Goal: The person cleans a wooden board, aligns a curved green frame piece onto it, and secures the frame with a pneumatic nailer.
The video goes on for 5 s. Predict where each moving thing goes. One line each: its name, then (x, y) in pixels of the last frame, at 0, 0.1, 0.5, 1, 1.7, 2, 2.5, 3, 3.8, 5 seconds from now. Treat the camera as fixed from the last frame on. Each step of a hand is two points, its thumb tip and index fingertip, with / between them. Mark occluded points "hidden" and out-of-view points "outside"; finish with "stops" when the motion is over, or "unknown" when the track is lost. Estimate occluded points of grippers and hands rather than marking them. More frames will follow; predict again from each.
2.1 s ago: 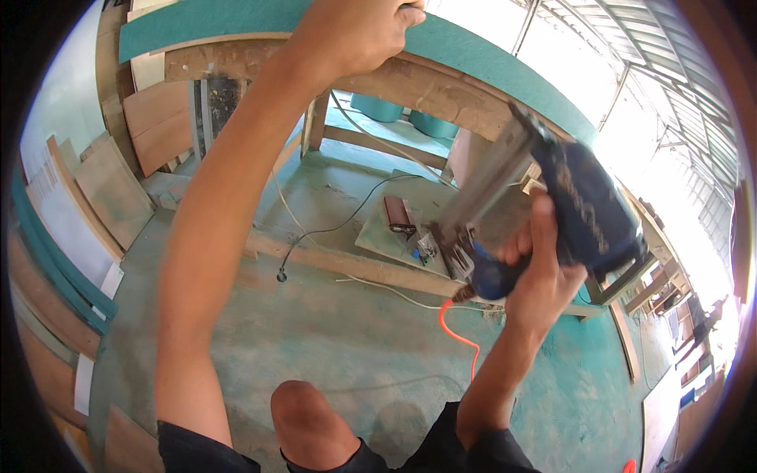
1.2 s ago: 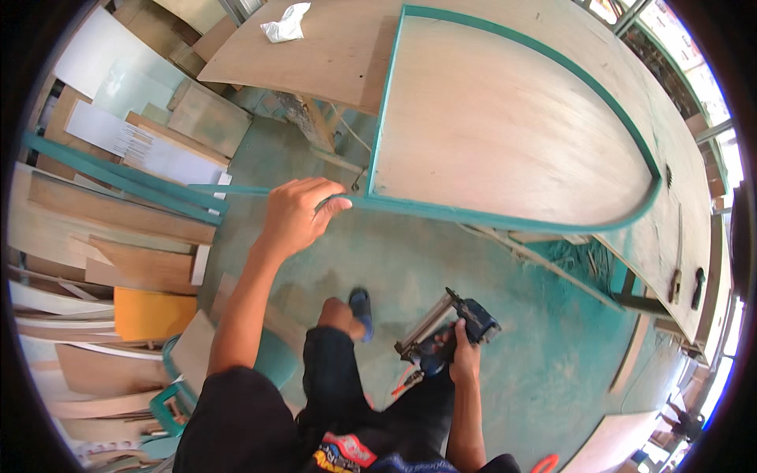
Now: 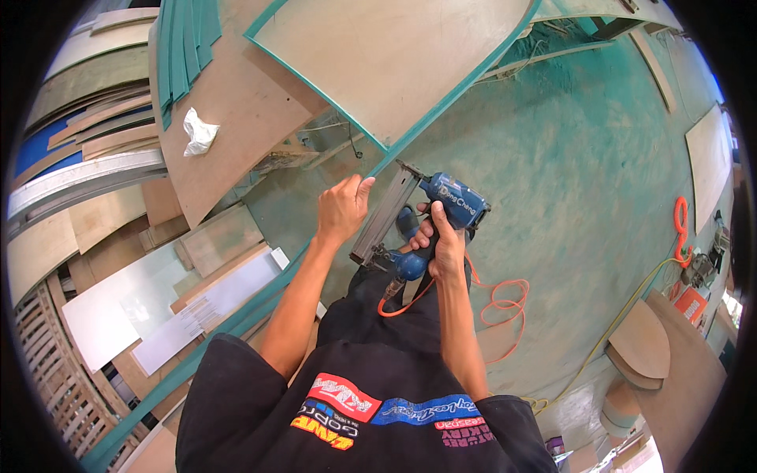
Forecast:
blue pneumatic nail gun: (428, 215) (427, 215) (422, 214) (419, 214) (417, 214) (417, 215) (415, 216) (514, 268) (544, 283) (671, 87)
arch-shaped wooden board with green frame: (396, 53) (398, 55) (393, 59) (391, 58) (391, 56) (391, 57) (389, 56) (393, 36) (402, 14) (408, 24)
left hand: (372, 179)/(357, 193) (373, 179)/(358, 193) (374, 177)/(356, 192) (375, 177)/(357, 191) (375, 177)/(359, 192) (376, 177)/(359, 192) (376, 177)/(359, 193) (385, 180)/(369, 191) (403, 154)/(387, 163) (389, 165)/(395, 165)
right hand: (438, 201)/(423, 208) (437, 202)/(420, 208) (434, 202)/(415, 205) (428, 206)/(410, 207) (427, 207)/(408, 207) (426, 207)/(407, 207) (426, 207)/(406, 210) (535, 262)/(520, 262) (566, 282)/(555, 280) (679, 79)/(675, 83)

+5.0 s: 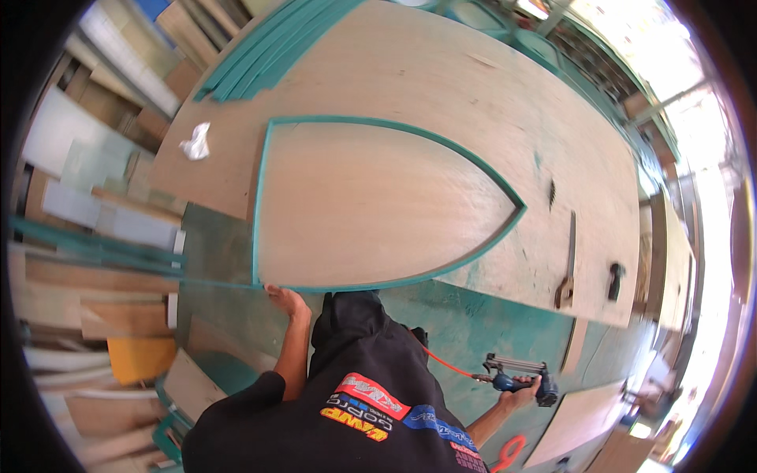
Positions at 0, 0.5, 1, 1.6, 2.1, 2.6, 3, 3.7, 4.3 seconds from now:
blue pneumatic nail gun: (523, 381) (573, 254) (546, 251) stops
arch-shaped wooden board with green frame: (373, 203) (370, 198) (367, 212) (360, 208) (356, 203) (391, 162) (566, 183) (495, 405) (395, 265)
left hand: (267, 282)/(277, 280) (288, 285)/(299, 279) (326, 279)/(339, 272) (290, 281)/(302, 275) (299, 277)/(308, 283) (267, 222)/(280, 217) (443, 67)/(443, 90) (626, 422)/(627, 402) (480, 212)/(480, 196)
right hand: (542, 379)/(534, 379) (569, 245)/(572, 241) (539, 247)/(555, 229) (481, 170)/(490, 152) (430, 128)/(432, 126) (556, 176)/(555, 172) (595, 332)/(583, 333) (418, 416)/(426, 406) (330, 345)/(329, 338)

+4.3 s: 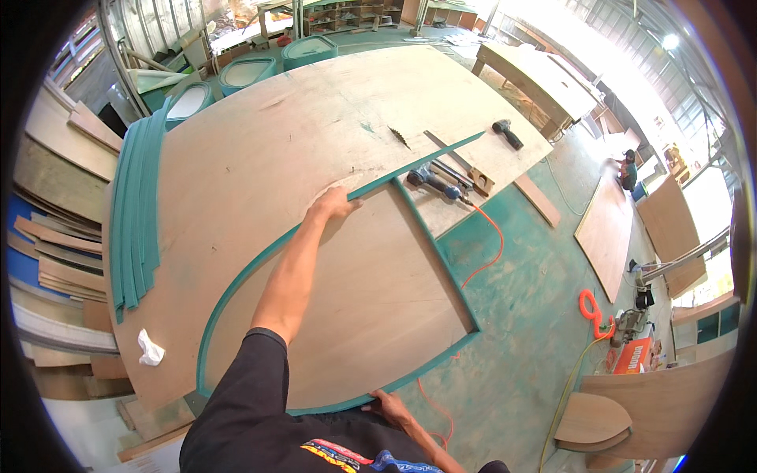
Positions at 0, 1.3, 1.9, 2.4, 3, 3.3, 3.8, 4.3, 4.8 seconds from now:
arch-shaped wooden board with green frame: (349, 296) (333, 283) (322, 276) (324, 271) (315, 271) (316, 264) (324, 259) (321, 259) (310, 267)
left hand: (364, 204)/(355, 195) (301, 225)/(289, 206) (214, 269)/(207, 264) (222, 252)/(218, 243) (244, 323)/(227, 316) (233, 333)/(217, 335) (226, 325)/(217, 328) (211, 311)/(215, 321) (141, 291)/(133, 288)
right hand: (372, 391)/(367, 388) (353, 348)/(345, 352) (342, 346)/(334, 350) (363, 316)/(359, 327) (358, 314)/(354, 323) (358, 314)/(356, 321) (368, 310)/(363, 322) (324, 376)/(334, 374) (345, 398)/(352, 397)

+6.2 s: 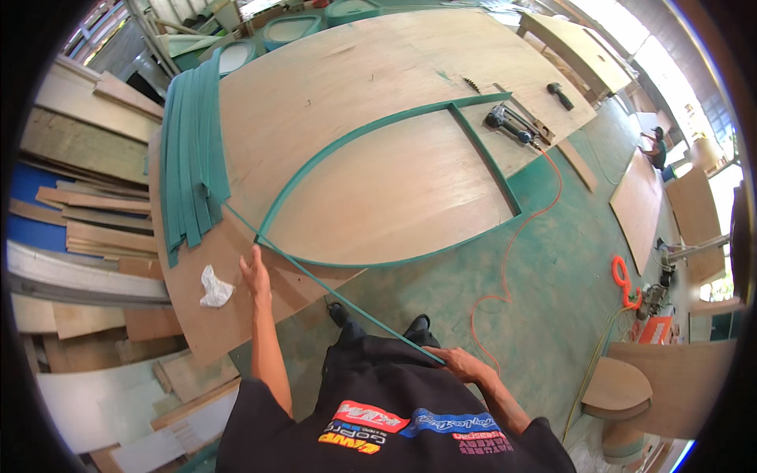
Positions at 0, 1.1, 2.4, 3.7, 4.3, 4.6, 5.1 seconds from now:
arch-shaped wooden board with green frame: (396, 195) (396, 195) (396, 195) (398, 202) (391, 215) (397, 213) (397, 203)
long green strip: (361, 312) (417, 287) (377, 295) (423, 317) (409, 334) (411, 334) (415, 328)
left hand: (257, 248)/(248, 256) (299, 257)/(286, 258) (268, 247)/(266, 242) (268, 256)/(259, 256) (262, 290)/(258, 292) (265, 296)/(259, 298) (264, 298)/(257, 300)
right hand: (438, 368)/(424, 345) (514, 308)/(512, 300) (511, 339)/(508, 331) (488, 235)/(486, 237) (482, 244)/(488, 240) (486, 244)/(491, 240) (481, 221)/(482, 218)

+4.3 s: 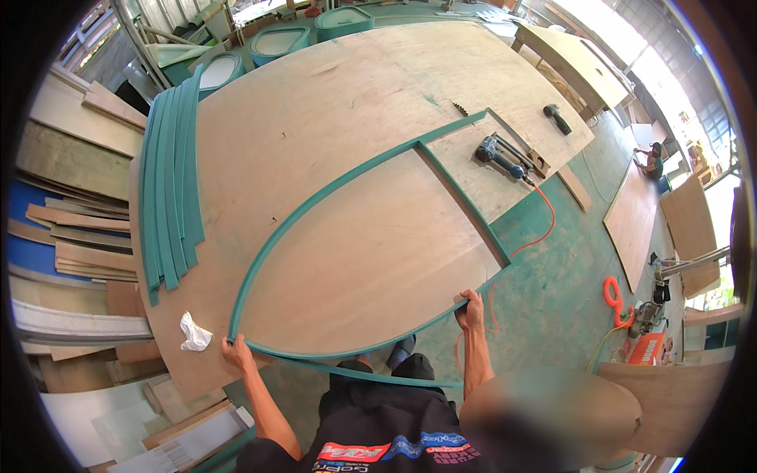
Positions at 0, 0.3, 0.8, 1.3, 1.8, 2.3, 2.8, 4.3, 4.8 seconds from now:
arch-shaped wooden board with green frame: (367, 260) (374, 259) (375, 248) (367, 242) (364, 242) (363, 242) (376, 234) (350, 258) (350, 258)
long green strip: (384, 380) (387, 379) (391, 372) (392, 370) (391, 372) (387, 371) (412, 360) (388, 340) (385, 341)
left hand: (239, 335)/(234, 337) (242, 341)/(236, 342) (240, 343)/(235, 343) (240, 342)/(233, 344) (240, 342)/(235, 342) (238, 338)/(233, 340) (249, 320)/(244, 326) (260, 315)/(256, 315) (252, 316)/(241, 311)
right hand: (462, 293)/(468, 287) (466, 295)/(472, 288) (461, 271)/(463, 267) (460, 252)/(455, 269) (392, 380)/(394, 364) (398, 374)/(400, 369) (425, 362)/(425, 361) (429, 351)/(420, 336) (432, 352)/(421, 336)

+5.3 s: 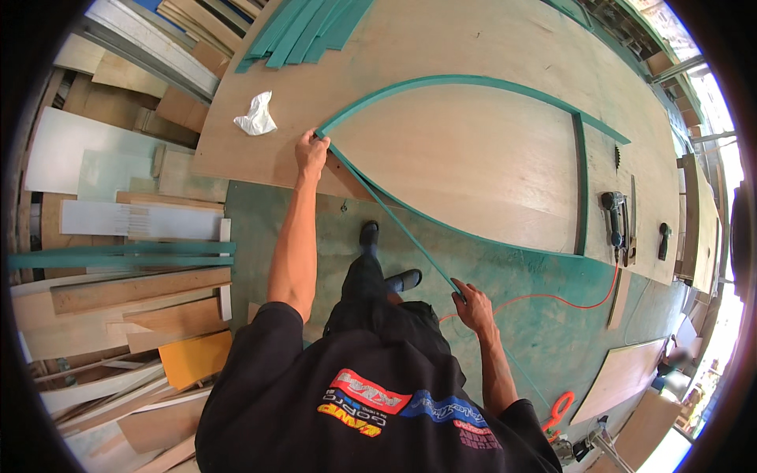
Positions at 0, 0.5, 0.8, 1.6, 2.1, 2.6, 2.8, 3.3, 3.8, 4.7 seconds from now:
long green strip: (432, 261) (429, 260) (426, 259) (427, 260) (430, 263) (436, 269) (438, 275) (442, 280) (510, 191) (555, 144)
left hand: (328, 137)/(321, 129) (327, 138)/(318, 129) (327, 137)/(318, 130) (325, 137)/(317, 130) (325, 137)/(315, 129) (326, 135)/(317, 130) (322, 139)/(312, 135) (314, 142)/(311, 138) (314, 187)/(316, 179) (477, 267)/(458, 264)
right hand: (456, 296)/(454, 281) (454, 297)/(452, 280) (453, 298)/(451, 281) (453, 296)/(452, 281) (455, 311)/(461, 291) (465, 325)/(476, 309) (473, 329)/(481, 315) (485, 335)/(486, 326) (541, 223)/(543, 196) (547, 210)/(556, 190)

